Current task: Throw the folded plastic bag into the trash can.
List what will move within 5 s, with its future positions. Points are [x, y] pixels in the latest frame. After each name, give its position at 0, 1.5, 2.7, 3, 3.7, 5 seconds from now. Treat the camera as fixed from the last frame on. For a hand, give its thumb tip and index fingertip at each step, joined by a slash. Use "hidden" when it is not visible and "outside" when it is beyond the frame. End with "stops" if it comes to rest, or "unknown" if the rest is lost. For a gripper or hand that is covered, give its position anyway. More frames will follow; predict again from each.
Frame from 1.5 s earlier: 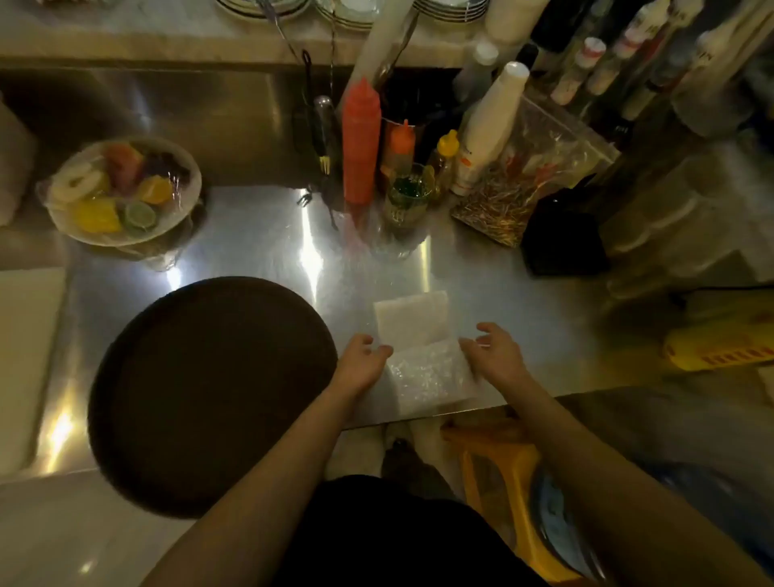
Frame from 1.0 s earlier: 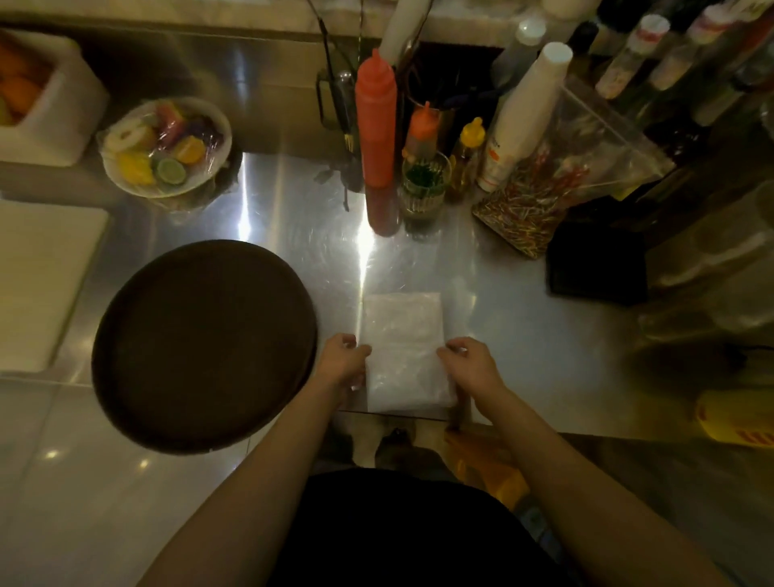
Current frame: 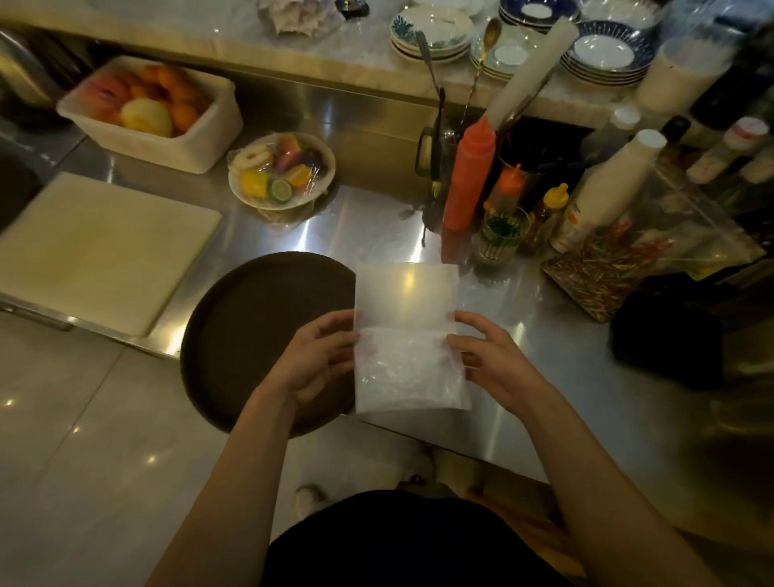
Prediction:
translucent plastic bag: [409, 338] [262, 322] [246, 336] [211, 359] outside outside
left hand: [355, 333]/[362, 315] [212, 342]/[232, 308] [176, 320]/[200, 310] [119, 357]/[145, 341] outside outside
right hand: [442, 339]/[441, 315] [302, 267]/[297, 250] [240, 330]/[240, 297] [206, 328]/[197, 306] outside outside

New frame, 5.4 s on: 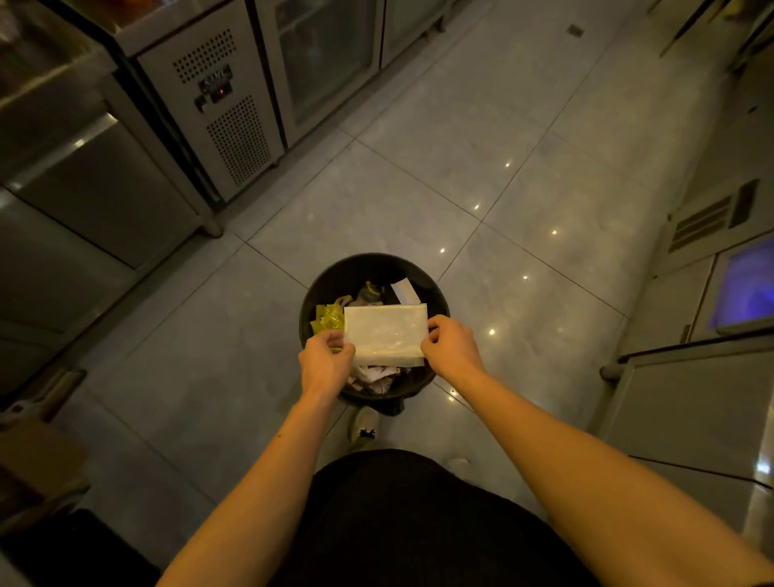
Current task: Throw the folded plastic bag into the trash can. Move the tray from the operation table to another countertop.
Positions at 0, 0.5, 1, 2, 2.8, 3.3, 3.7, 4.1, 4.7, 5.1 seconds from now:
translucent plastic bag: [386, 335] [390, 356] [390, 356] hidden hidden hidden hidden hidden hidden hidden
left hand: [348, 343]/[343, 330] [355, 324]/[340, 314] [425, 306]/[420, 299] outside outside outside outside outside outside outside
right hand: [426, 339]/[422, 329] [431, 320]/[438, 312] [479, 329]/[484, 321] outside outside outside outside outside outside outside

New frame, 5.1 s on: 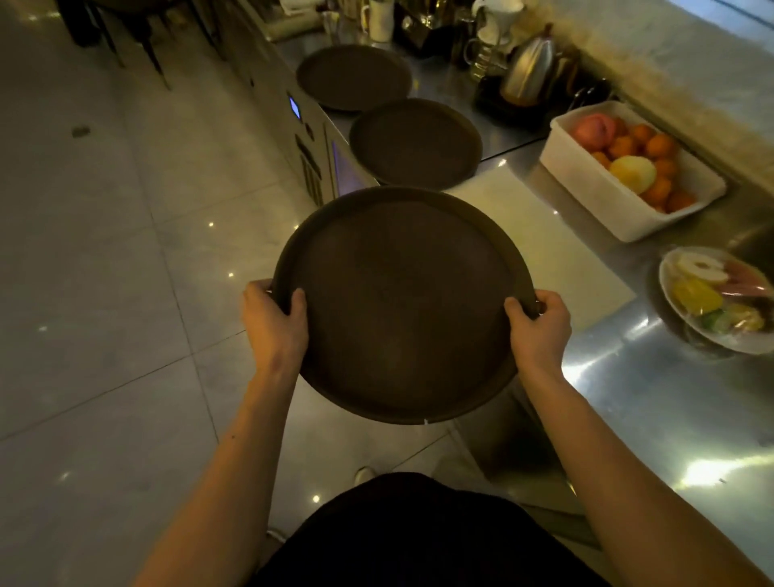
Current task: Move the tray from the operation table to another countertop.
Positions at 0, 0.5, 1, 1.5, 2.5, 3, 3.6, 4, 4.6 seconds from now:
round brown tray: [405, 304] [396, 237] [428, 180] [411, 157] [410, 146] [413, 147] [412, 150] [412, 148] [421, 145]
left hand: [295, 287]/[272, 280] [308, 217]/[288, 211] [354, 152]/[337, 145] [353, 118]/[343, 112] [359, 120]/[356, 114] [360, 122]/[361, 110] [359, 125]/[360, 114] [361, 122]/[361, 113] [355, 90]/[350, 84]
right hand: [511, 295]/[522, 292] [486, 225]/[496, 225] [506, 185]/[515, 185] [479, 169]/[485, 173] [468, 157]/[475, 164] [467, 164]/[476, 174] [464, 171]/[475, 175] [461, 167]/[476, 168] [425, 124]/[441, 120]

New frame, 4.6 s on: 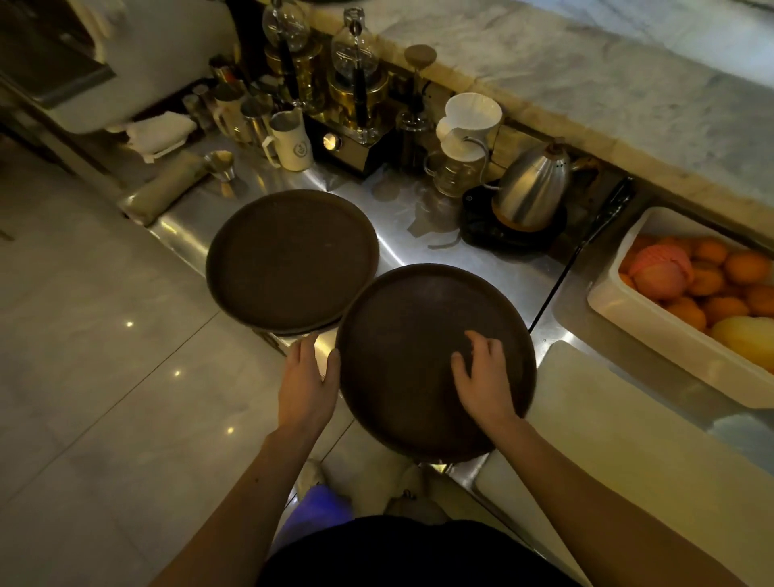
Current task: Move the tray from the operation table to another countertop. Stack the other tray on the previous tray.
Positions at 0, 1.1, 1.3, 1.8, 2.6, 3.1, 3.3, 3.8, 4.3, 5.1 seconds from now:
round brown tray: [291, 260] [291, 260] [291, 260] [291, 260] [273, 261] [254, 251] [243, 246] [249, 261] [315, 348] [389, 420]
left hand: [335, 350]/[318, 329] [154, 302]/[147, 285] [173, 282]/[165, 269] [212, 271]/[196, 269] [194, 267]/[183, 274] [168, 240]/[154, 248] [153, 229]/[146, 237] [161, 211]/[164, 219] [235, 277]/[229, 274] [323, 325]/[316, 320]
right hand: [454, 353]/[468, 330] [272, 290]/[292, 263] [292, 266]/[311, 241] [350, 250]/[370, 231] [341, 241]/[354, 243] [324, 235]/[341, 236] [317, 236]/[336, 237] [330, 287]/[337, 285] [411, 426]/[418, 435] [488, 529]/[493, 538]

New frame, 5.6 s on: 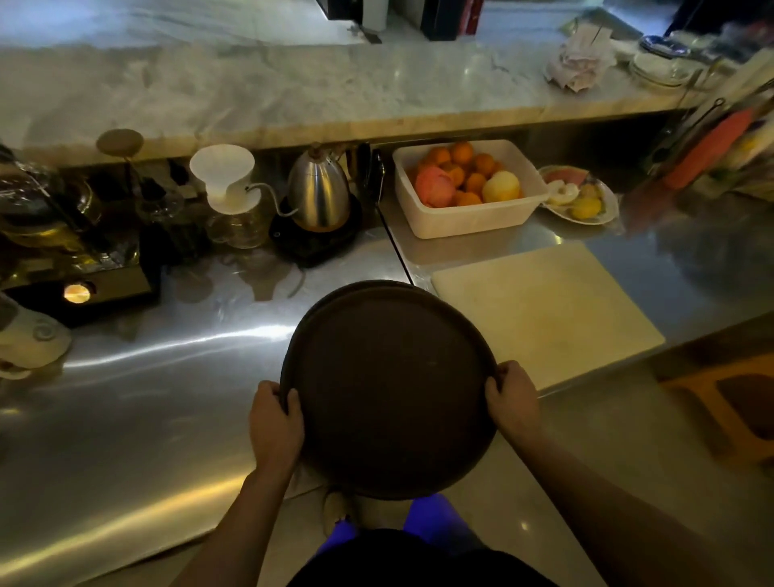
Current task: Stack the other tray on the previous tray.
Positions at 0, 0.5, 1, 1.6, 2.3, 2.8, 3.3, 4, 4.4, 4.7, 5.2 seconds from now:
round brown tray: [389, 392] [389, 380] [388, 377] [387, 376] [383, 375] [387, 375] [380, 373] [362, 355] [264, 345] [40, 303] outside
left hand: [293, 389]/[287, 397] [300, 385]/[295, 391] [295, 389]/[293, 379] [295, 391]/[289, 377] [292, 388]/[284, 375] [301, 380]/[292, 388] [280, 366]/[286, 378] [196, 366]/[200, 367] outside outside unknown
right hand: [492, 376]/[495, 375] [484, 365]/[486, 366] [479, 362]/[482, 361] [477, 359]/[481, 359] [470, 360]/[479, 358] [464, 359]/[477, 358] [466, 342]/[466, 358] [484, 295]/[477, 314] [436, 214]/[421, 228] [296, 116]/[285, 131] outside

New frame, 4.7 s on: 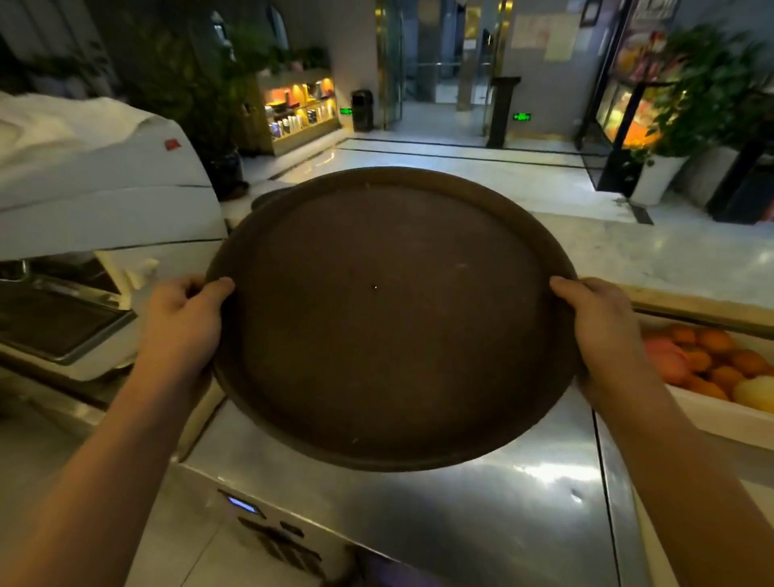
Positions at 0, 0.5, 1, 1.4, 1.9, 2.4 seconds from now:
round brown tray: [393, 317] [281, 176] [303, 139] [309, 158] [306, 197] [309, 204]
left hand: [224, 271]/[237, 275] [168, 143]/[173, 152] [225, 124]/[225, 129] [246, 156]/[243, 153] [254, 186]/[253, 190] [260, 194]/[258, 194]
right hand: [550, 272]/[537, 276] [394, 150]/[401, 156] [372, 116]/[376, 123] [363, 147]/[368, 153] [356, 191]/[358, 197] [357, 197]/[363, 204]

